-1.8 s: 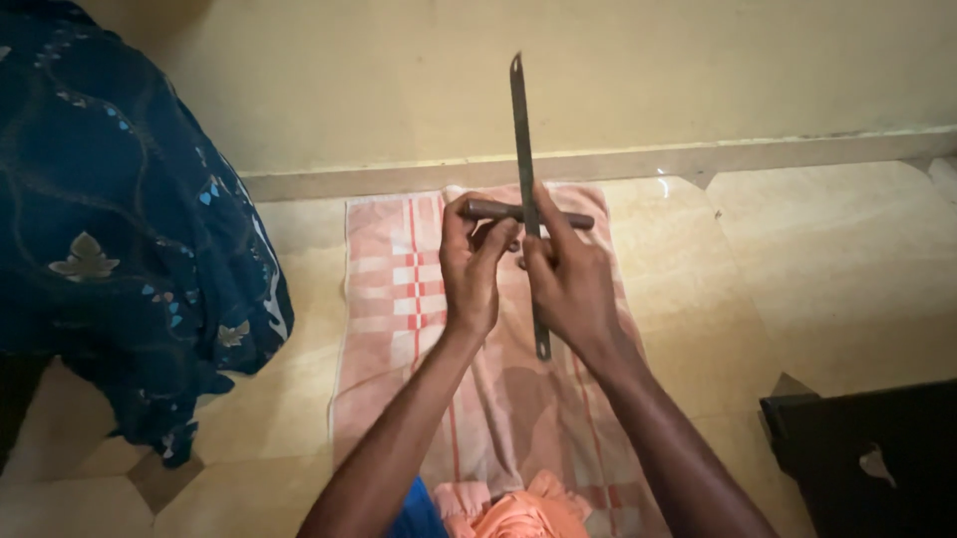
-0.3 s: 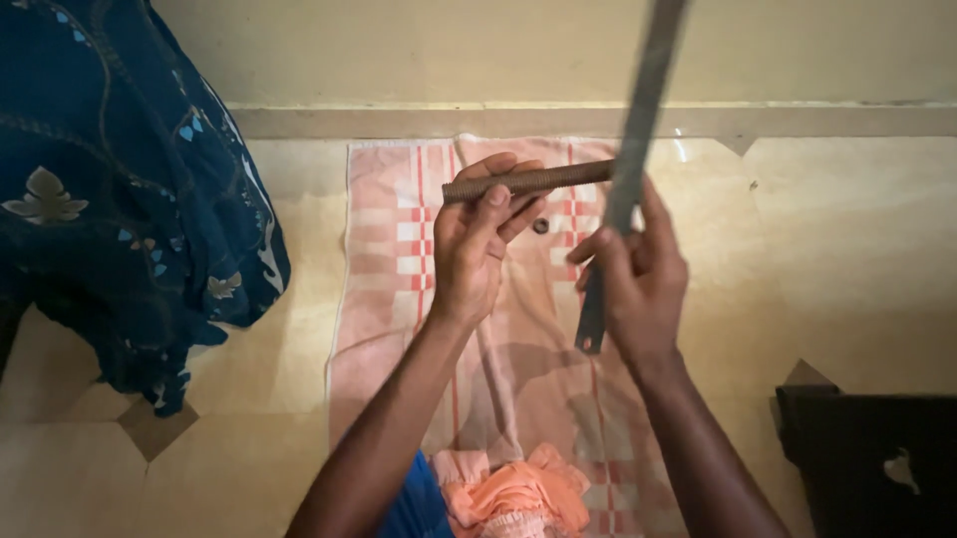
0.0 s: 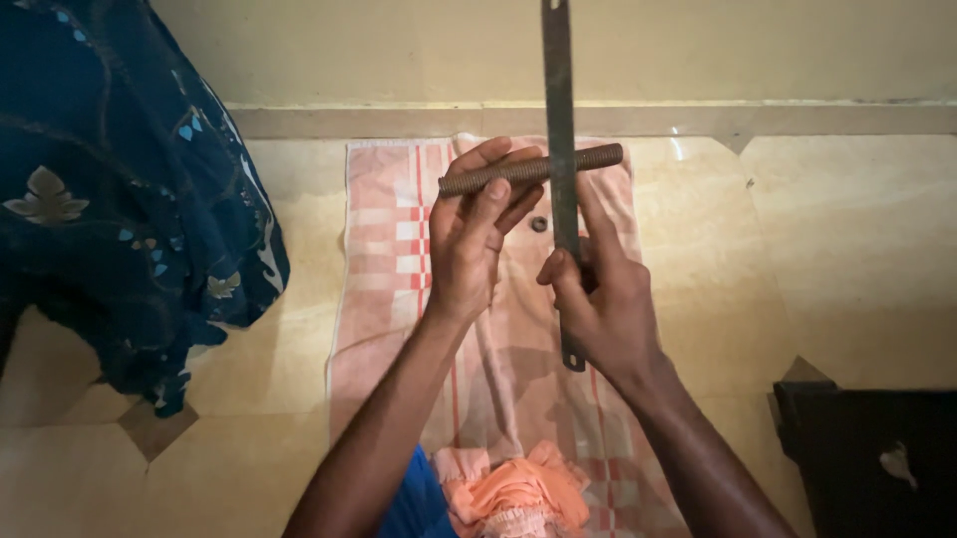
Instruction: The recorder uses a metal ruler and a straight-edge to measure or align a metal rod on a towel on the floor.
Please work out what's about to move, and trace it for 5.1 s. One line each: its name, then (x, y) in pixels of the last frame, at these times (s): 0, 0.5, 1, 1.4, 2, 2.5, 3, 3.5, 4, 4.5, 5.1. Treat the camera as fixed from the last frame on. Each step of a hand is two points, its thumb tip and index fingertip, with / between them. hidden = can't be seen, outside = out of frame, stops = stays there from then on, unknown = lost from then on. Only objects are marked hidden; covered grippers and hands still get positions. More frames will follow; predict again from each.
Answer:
rusty threaded metal rod: (531, 170) (520, 168) (540, 182) (538, 181) (520, 163) (521, 184) (496, 175) (512, 185) (484, 176) (510, 193) (472, 170)
long flat hacksaw blade: (564, 179) (553, 194) (566, 163) (564, 166) (574, 199) (560, 176) (558, 232) (548, 205) (553, 229) (556, 186) (542, 256)
left hand: (498, 181)/(503, 143) (497, 174)/(492, 135) (516, 184)/(516, 164) (522, 184)/(524, 165) (492, 161)/(495, 153) (506, 186)/(503, 176) (487, 177)/(485, 167) (488, 175)/(490, 182) (459, 172)/(457, 176) (490, 188)/(494, 186) (450, 171)/(452, 169)
right hand: (568, 261)/(590, 174) (561, 258)/(571, 170) (559, 224)/(577, 147) (558, 231)/(580, 150) (570, 273)/(594, 203) (566, 237)/(583, 157) (569, 251)/(562, 181) (545, 255)/(556, 185) (554, 294)/(568, 233) (562, 234)/(576, 158) (556, 294)/(553, 220)

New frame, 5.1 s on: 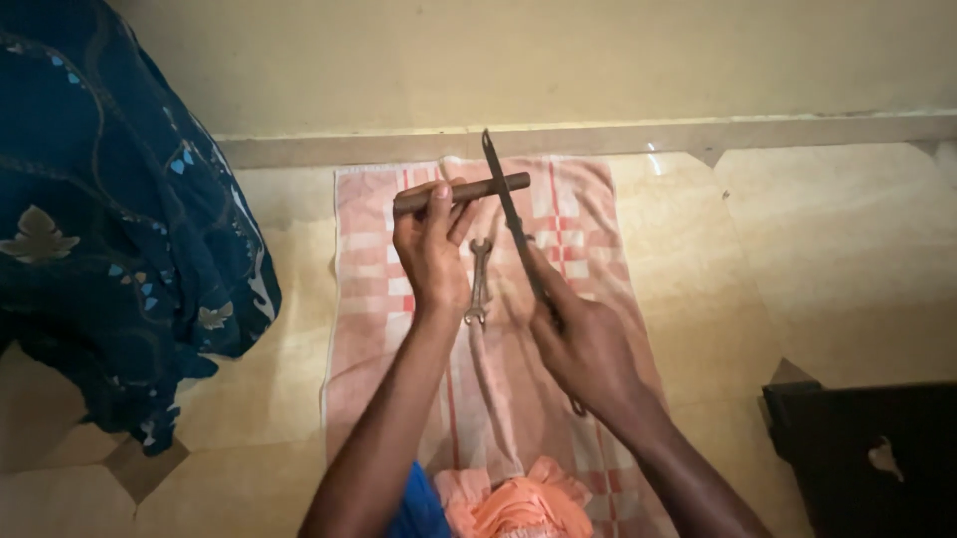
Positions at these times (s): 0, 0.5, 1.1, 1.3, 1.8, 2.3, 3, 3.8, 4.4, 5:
rusty threaded metal rod: (462, 191) (511, 205) (523, 209) (493, 191) (539, 213) (537, 209) (534, 203) (512, 181) (552, 218) (546, 234)
long flat hacksaw blade: (531, 271) (526, 237) (532, 211) (536, 273) (609, 224) (671, 195) (536, 219) (572, 215) (646, 177) (546, 223)
left hand: (441, 193)/(443, 191) (456, 203)/(484, 182) (476, 197)/(492, 178) (439, 188)/(461, 171) (472, 208)/(509, 207) (472, 212)/(500, 218) (471, 210)/(492, 222) (451, 196)/(475, 204) (515, 229)/(522, 243) (517, 229)/(528, 240)
right hand: (545, 306)/(540, 236) (532, 289)/(538, 216) (538, 263)/(546, 195) (550, 325)/(547, 262) (605, 213)/(603, 228) (639, 224)/(638, 198) (543, 261)/(531, 258) (555, 267)/(542, 268) (595, 215)/(573, 199) (549, 262)/(554, 198)

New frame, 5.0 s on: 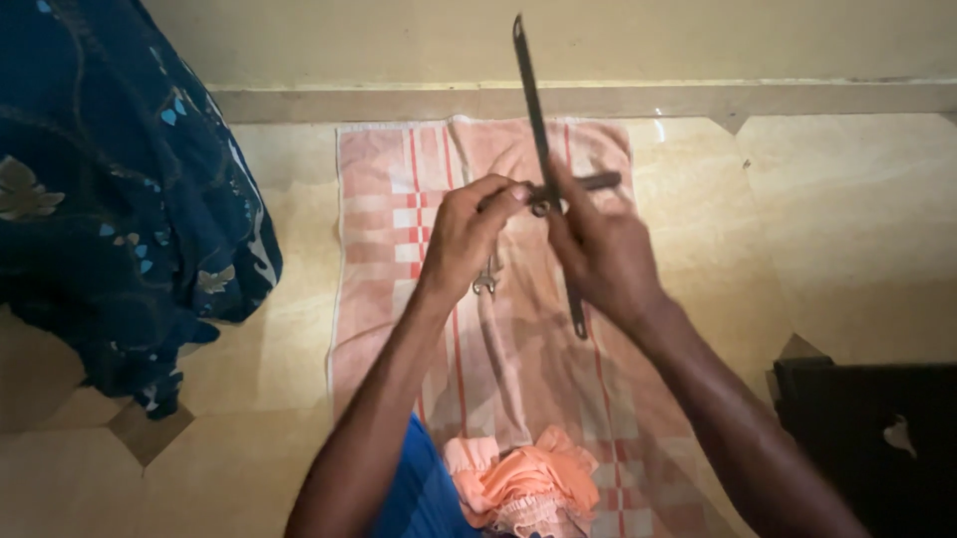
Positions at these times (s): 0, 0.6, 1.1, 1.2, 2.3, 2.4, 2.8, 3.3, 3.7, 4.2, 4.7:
rusty threaded metal rod: (549, 191) (527, 176) (506, 158) (502, 155) (570, 109) (548, 91) (533, 152) (476, 163) (444, 177) (492, 178) (494, 166)
long flat hacksaw blade: (549, 179) (538, 193) (522, 220) (531, 225) (597, 97) (586, 172) (616, 149) (521, 224) (485, 237) (522, 170) (592, 112)
left hand: (518, 185)/(529, 198) (510, 181)/(512, 195) (478, 162)/(482, 174) (475, 160)/(480, 172) (526, 132)/(538, 103) (506, 114)/(518, 87) (481, 165)/(493, 130) (429, 192)/(436, 153) (402, 194)/(414, 168) (455, 185)/(473, 166) (436, 183)/(446, 150)
right hand: (552, 221)/(558, 151) (547, 217)/(549, 166) (528, 249)/(526, 192) (535, 255)/(532, 197) (598, 157)/(633, 35) (597, 206)/(625, 83) (610, 153)/(619, 39) (527, 260)/(536, 153) (498, 268)/(479, 172) (532, 202)/(535, 101) (582, 141)/(612, 50)

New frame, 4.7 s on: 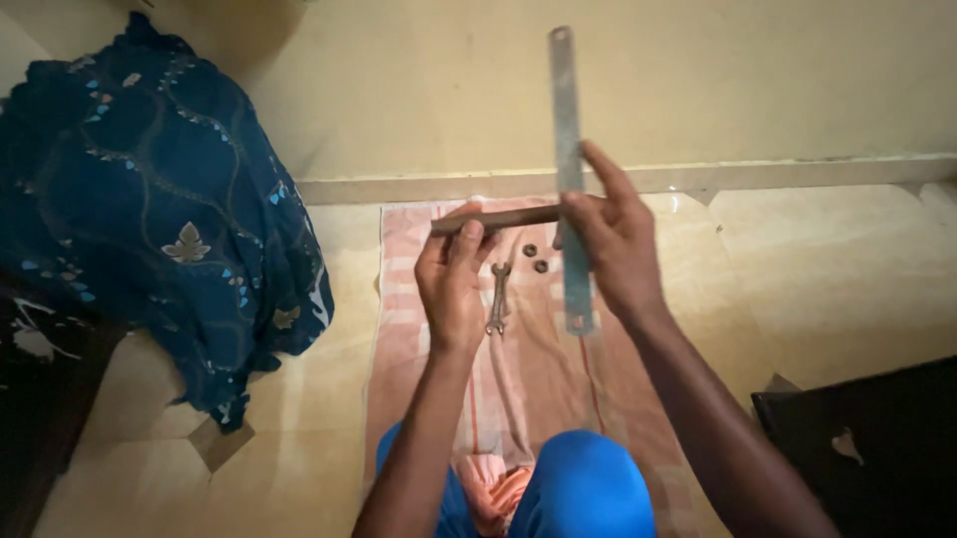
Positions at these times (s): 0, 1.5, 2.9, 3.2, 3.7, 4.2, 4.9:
long flat hacksaw blade: (570, 182) (528, 238) (528, 261) (556, 260) (532, 258) (526, 238) (521, 247)
left hand: (471, 228)/(476, 209) (493, 228)/(493, 218) (495, 235)/(493, 231) (489, 232)/(487, 228) (494, 229)/(492, 230) (501, 230)/(499, 233) (491, 232)/(491, 237)
right hand: (564, 200)/(580, 147) (531, 257)/(536, 214) (537, 283)/(541, 243) (558, 290)/(568, 255) (536, 289)/(546, 244) (528, 269)/(532, 221) (523, 270)/(526, 226)

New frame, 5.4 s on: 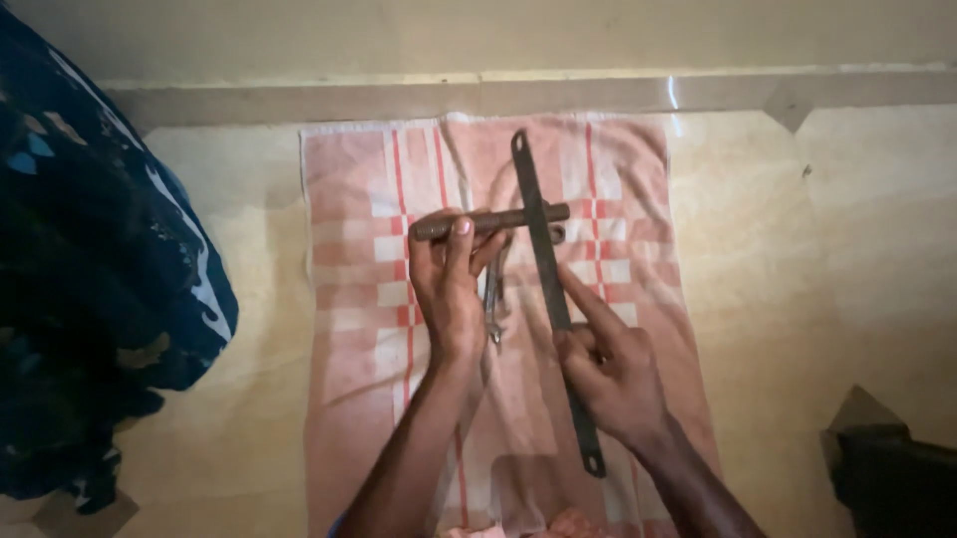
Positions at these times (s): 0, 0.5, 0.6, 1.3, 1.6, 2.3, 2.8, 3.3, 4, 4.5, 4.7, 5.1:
rusty threaded metal rod: (492, 221) (525, 232) (513, 226) (517, 240) (499, 240) (500, 236) (501, 235) (509, 239) (497, 237) (512, 240) (504, 231) (502, 231)
long flat hacksaw blade: (556, 303) (548, 251) (541, 262) (539, 239) (550, 269) (541, 275) (561, 255) (546, 261) (540, 301) (551, 270) (541, 266) (533, 277)
left hand: (461, 226)/(458, 221) (494, 231)/(486, 215) (488, 228)/(481, 213) (495, 235)/(488, 226) (478, 230)/(467, 201) (491, 239)/(491, 223) (489, 240)/(487, 222) (496, 241)/(491, 223) (487, 237)/(487, 226) (505, 243)/(506, 233) (501, 233)/(497, 224) (488, 228)/(486, 228)
right hand: (566, 347)/(565, 269) (557, 303)/(564, 219) (553, 307)/(565, 227) (547, 273)/(558, 203) (557, 301)/(570, 229) (555, 318)/(557, 233) (567, 300)/(582, 223) (553, 306)/(564, 232) (554, 323)/(551, 254) (563, 300)/(557, 230) (550, 295)/(556, 225) (541, 315)/(551, 249)

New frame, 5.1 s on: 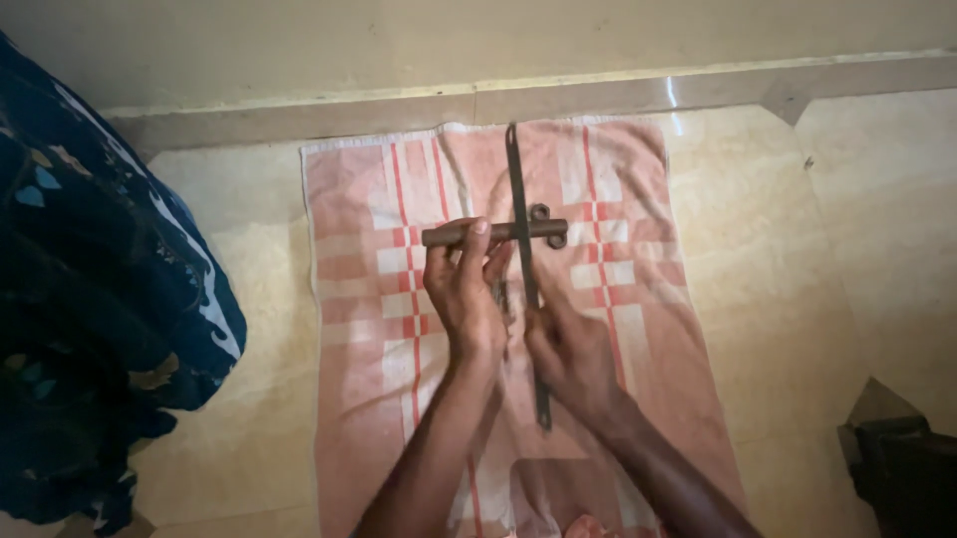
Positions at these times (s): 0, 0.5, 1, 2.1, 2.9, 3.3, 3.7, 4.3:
rusty threaded metal rod: (495, 232) (505, 235) (522, 257) (522, 259) (530, 265) (522, 261) (526, 257) (511, 249)
long flat hacksaw blade: (528, 276) (543, 292) (597, 266) (560, 284) (560, 265) (551, 246) (561, 263) (564, 310)
left hand: (481, 229)/(480, 229) (488, 239)/(484, 228) (506, 258)/(497, 232) (511, 261)/(502, 242) (531, 272)/(524, 255) (516, 256)/(509, 251) (522, 256)/(517, 245) (509, 248)/(507, 244)
right hand: (538, 313)/(545, 248) (557, 321)/(557, 256) (601, 281)/(603, 226) (569, 328)/(576, 257) (572, 291)/(568, 231) (559, 291)/(573, 231) (571, 281)/(572, 225) (578, 326)/(564, 263)

